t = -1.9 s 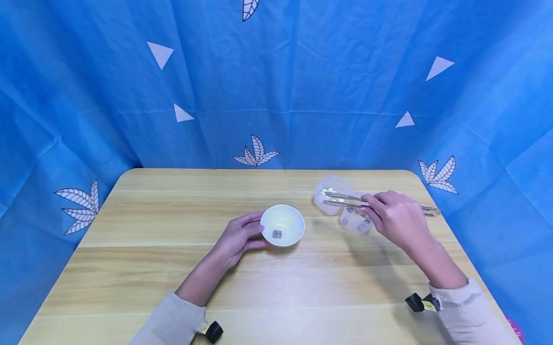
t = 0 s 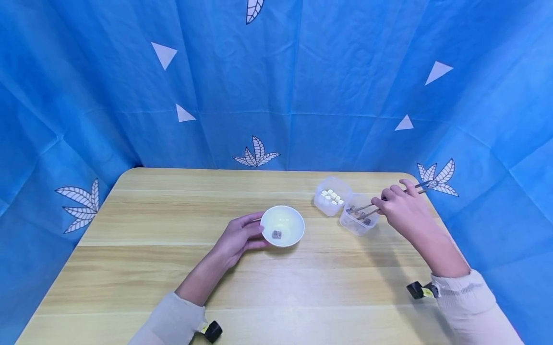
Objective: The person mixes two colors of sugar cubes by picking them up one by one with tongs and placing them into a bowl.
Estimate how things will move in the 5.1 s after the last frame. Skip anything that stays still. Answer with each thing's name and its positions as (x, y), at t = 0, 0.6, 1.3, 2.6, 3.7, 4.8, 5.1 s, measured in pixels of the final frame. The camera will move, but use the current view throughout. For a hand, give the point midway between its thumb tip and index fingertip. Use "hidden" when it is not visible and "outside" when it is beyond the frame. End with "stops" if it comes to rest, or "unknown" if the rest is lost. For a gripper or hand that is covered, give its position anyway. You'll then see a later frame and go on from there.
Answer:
metal tongs: (393, 199) (385, 196) (379, 193) (400, 196) (389, 196) (337, 206) (335, 207)
brown sugar cube: hidden hidden hidden (352, 209) (332, 203) (291, 225) (287, 229)
right hand: (376, 207) (372, 204) (368, 201) (385, 197) (367, 195) (322, 210) (320, 212)

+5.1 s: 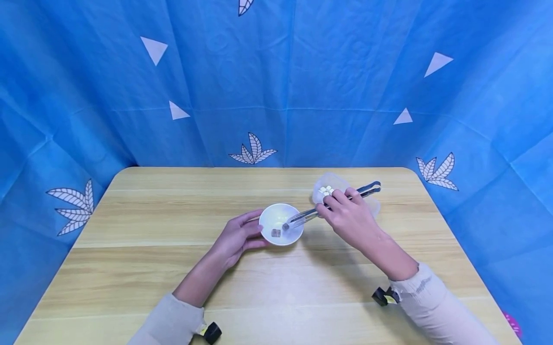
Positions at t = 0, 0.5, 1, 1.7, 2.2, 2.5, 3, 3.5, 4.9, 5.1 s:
metal tongs: (333, 204) (341, 200) (379, 190) (406, 187) (405, 188) (401, 187) (393, 186) stops
right hand: (317, 210) (326, 202) (355, 190) (384, 186) (385, 189) (382, 190) (380, 193) (380, 186) (376, 191) (377, 193)

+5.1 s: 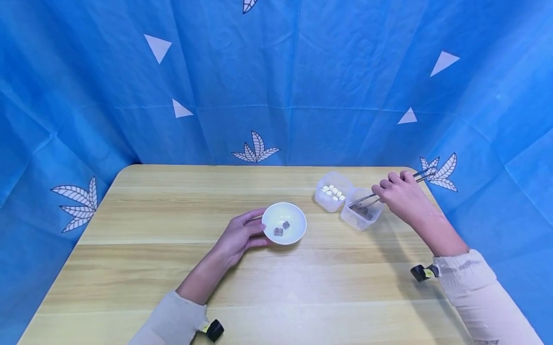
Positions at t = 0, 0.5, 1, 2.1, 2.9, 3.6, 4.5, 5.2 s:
metal tongs: (394, 188) (401, 192) (406, 192) (402, 188) (409, 190) (361, 193) (346, 200) (398, 188)
brown sugar cube: hidden hidden (354, 208) (346, 202) (353, 204) (312, 213) (277, 226) (277, 226)
right hand: (380, 193) (384, 198) (386, 197) (381, 194) (388, 194) (342, 201) (333, 204) (374, 192)

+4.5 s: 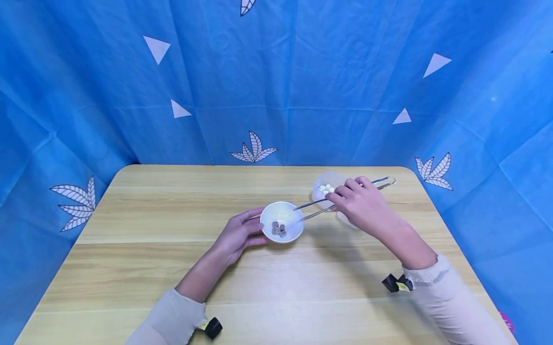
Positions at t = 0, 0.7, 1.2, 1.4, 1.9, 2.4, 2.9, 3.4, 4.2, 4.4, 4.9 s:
metal tongs: (342, 198) (392, 186) (401, 188) (403, 188) (397, 192) (391, 192) (384, 191) (388, 195) (397, 195) (400, 195) (402, 194)
right hand: (329, 202) (369, 190) (379, 192) (381, 194) (380, 199) (376, 200) (372, 198) (376, 198) (382, 196) stops

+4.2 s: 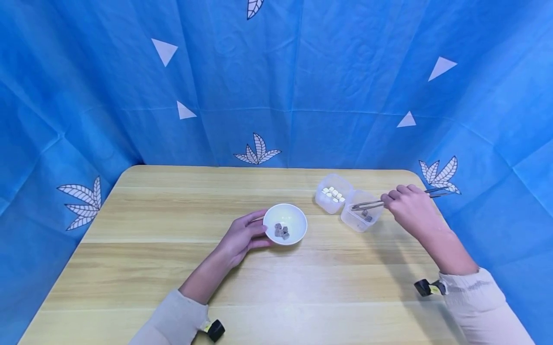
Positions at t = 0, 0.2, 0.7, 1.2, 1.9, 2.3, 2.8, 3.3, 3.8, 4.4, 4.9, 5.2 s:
metal tongs: (402, 198) (405, 198) (407, 197) (401, 197) (377, 199) (360, 203) (350, 204) (370, 199) (393, 195) (412, 196) (407, 203) (399, 206)
brown sugar cube: (356, 207) (357, 204) (353, 203) (344, 202) (323, 206) (309, 213) (284, 223) stops
right hand: (387, 199) (387, 199) (387, 197) (378, 197) (358, 200) (344, 203) (338, 203) (349, 199) (370, 196) (388, 197) (388, 207) (391, 210)

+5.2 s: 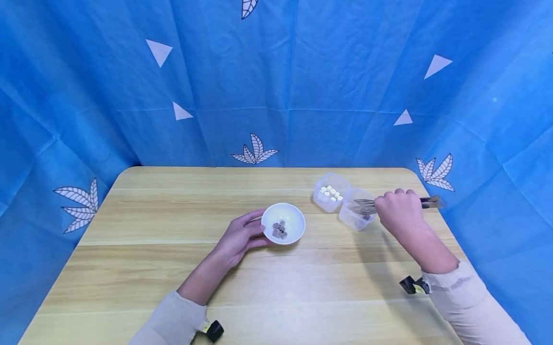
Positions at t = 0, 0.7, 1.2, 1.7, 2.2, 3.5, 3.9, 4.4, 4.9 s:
metal tongs: (396, 204) (396, 205) (396, 206) (401, 201) (413, 197) (352, 206) (349, 206) (352, 205) (373, 202)
brown sugar cube: (363, 211) (363, 211) (362, 211) (359, 202) (358, 192) (301, 209) (297, 211) (287, 228) (287, 228)
right hand: (387, 209) (386, 209) (385, 210) (393, 204) (392, 199) (333, 209) (330, 210) (334, 208) (351, 203)

